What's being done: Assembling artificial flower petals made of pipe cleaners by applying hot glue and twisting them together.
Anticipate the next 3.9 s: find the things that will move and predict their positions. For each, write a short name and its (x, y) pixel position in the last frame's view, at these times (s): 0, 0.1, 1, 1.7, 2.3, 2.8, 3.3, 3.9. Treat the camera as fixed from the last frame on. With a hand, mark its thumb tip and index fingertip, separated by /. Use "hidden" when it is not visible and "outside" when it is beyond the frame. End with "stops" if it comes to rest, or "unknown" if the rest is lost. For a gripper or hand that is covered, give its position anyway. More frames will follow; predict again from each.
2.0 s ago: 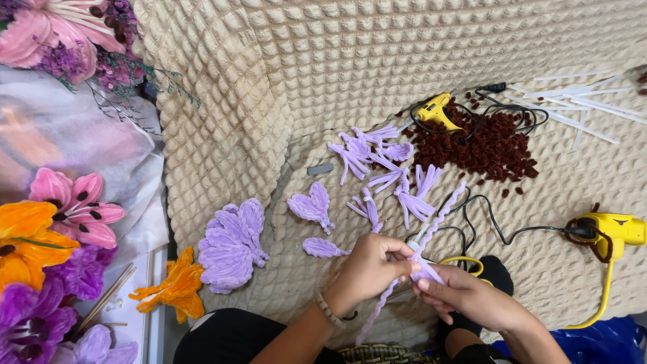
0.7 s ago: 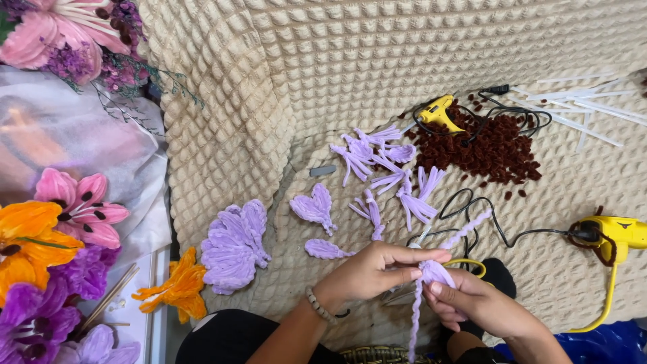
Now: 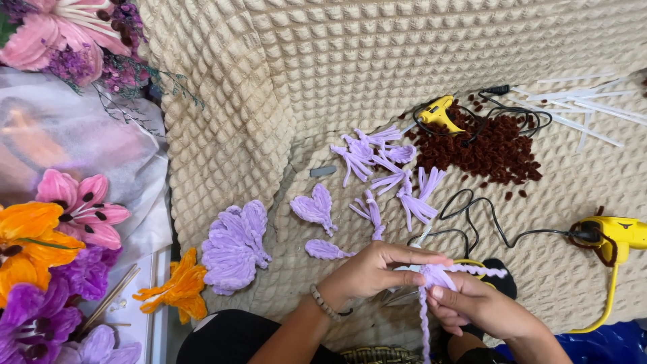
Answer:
lavender pipe cleaner petal: (434, 275) (436, 275) (430, 284) (417, 278) (416, 285) (425, 265) (430, 270) (423, 267)
left hand: (426, 284)/(446, 259) (428, 282)/(449, 259) (422, 293)/(440, 275) (405, 279)/(416, 265) (408, 280)/(426, 268) (422, 256)/(429, 254) (425, 253)/(437, 245) (426, 245)/(452, 235)
right hand: (431, 291)/(444, 314) (432, 290)/(446, 313) (430, 298)/(434, 314) (453, 250)/(431, 241) (423, 287)/(444, 304) (430, 270)/(425, 286) (431, 266)/(424, 274) (431, 266)/(430, 286)

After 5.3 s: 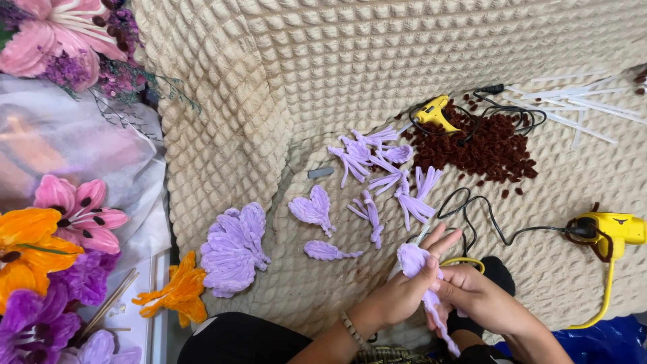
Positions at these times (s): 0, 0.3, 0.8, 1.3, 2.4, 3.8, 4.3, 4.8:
lavender pipe cleaner petal: (418, 267) (417, 266) (413, 265) (402, 259) (408, 265) (375, 250) (398, 262) (399, 262)
left hand: (434, 256)/(459, 234) (432, 255)/(456, 227) (437, 259)/(460, 230) (419, 249)/(423, 206) (431, 258)/(461, 241) (396, 235)/(422, 209) (423, 252)/(443, 221) (424, 253)/(452, 231)
right hand: (427, 285)/(424, 311) (426, 289)/(429, 314) (429, 286)/(437, 312) (423, 290)/(432, 306) (426, 292)/(414, 299) (431, 277)/(435, 262) (435, 277)/(427, 269) (433, 282)/(426, 277)

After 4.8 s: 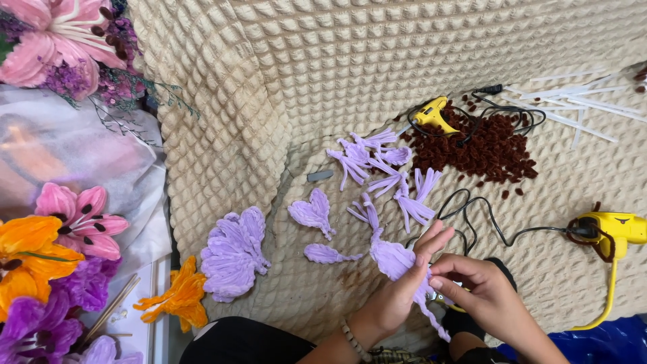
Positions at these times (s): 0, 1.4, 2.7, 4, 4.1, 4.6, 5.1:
lavender pipe cleaner petal: (398, 264) (392, 261) (402, 270) (355, 317) (366, 316) (377, 309) (369, 277)
left hand: (422, 255)/(450, 232) (415, 251)/(432, 217) (360, 252)/(380, 208) (381, 312)/(377, 323) (380, 309)/(374, 324) (373, 302)/(370, 311) (367, 277)/(367, 287)
right hand: (433, 284)/(426, 279) (420, 312)/(418, 259) (428, 286)/(427, 280) (385, 308)/(385, 300) (383, 314)/(387, 307) (383, 311)/(390, 324) (380, 283)/(378, 277)

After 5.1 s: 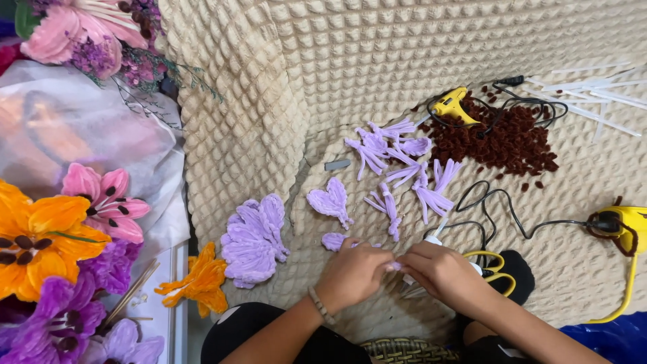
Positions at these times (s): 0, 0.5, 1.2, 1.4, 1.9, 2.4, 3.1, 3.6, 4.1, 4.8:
lavender pipe cleaner petal: (390, 266) (386, 263) (390, 263) (390, 267) (387, 274) (407, 278) (392, 254) (392, 256) (396, 261) (386, 267)
left hand: (388, 265)/(388, 276) (392, 262)/(385, 276) (391, 262)/(381, 274) (390, 268)/(386, 280) (406, 285)/(404, 290) (412, 284)/(404, 280) (397, 254)/(398, 257) (396, 256)/(399, 256) (411, 258)/(407, 263) (405, 275)/(406, 273)
right hand: (402, 271)/(400, 265) (408, 258)/(409, 255) (413, 263)/(409, 259) (412, 268)/(410, 263) (409, 286)/(403, 277) (408, 269)/(407, 275) (404, 270)/(407, 275) (403, 269)/(406, 277) (405, 262)/(407, 278) (412, 280)/(394, 268)

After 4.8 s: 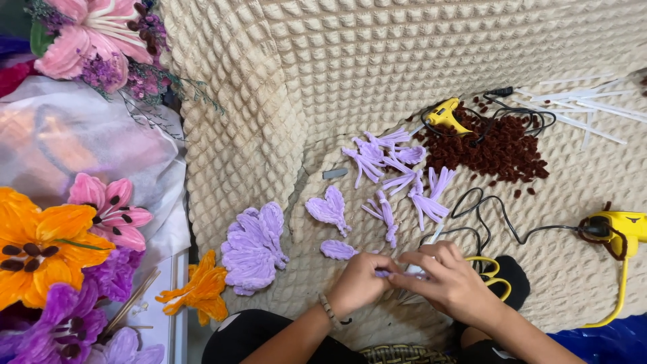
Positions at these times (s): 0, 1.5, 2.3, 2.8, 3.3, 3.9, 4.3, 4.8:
lavender pipe cleaner petal: (383, 273) (386, 263) (393, 265) (388, 267) (379, 275) (377, 290) (389, 266) (389, 259)
left hand: (403, 280)/(404, 279) (401, 268)/(398, 262) (401, 266)/(406, 262) (401, 264)/(401, 260) (391, 251)/(397, 269) (392, 279)/(397, 283) (404, 265)/(399, 265) (399, 261)/(399, 259)
right hand: (409, 284)/(391, 273) (405, 272)/(402, 265) (406, 265)/(410, 274) (402, 268)/(403, 278) (404, 270)/(399, 279) (402, 280)/(402, 288) (406, 267)/(415, 275) (411, 263)/(406, 271)

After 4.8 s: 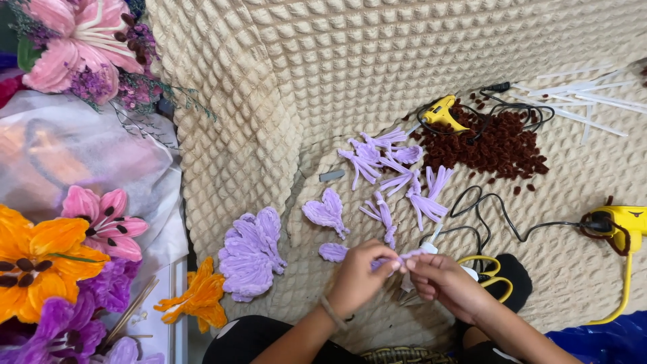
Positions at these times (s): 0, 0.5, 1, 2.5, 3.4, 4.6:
lavender pipe cleaner petal: (387, 263) (377, 285) (384, 309) (396, 290) (404, 269) (387, 275)
left hand: (397, 265)/(398, 263) (391, 263)/(393, 264) (403, 296)/(405, 296) (397, 289)/(399, 287) (401, 273)/(400, 270) (399, 279)/(398, 277)
right hand: (411, 266)/(405, 274) (414, 282)/(397, 264) (411, 289)/(399, 276) (398, 289)/(396, 298) (404, 271)/(406, 279) (402, 280)/(407, 282)

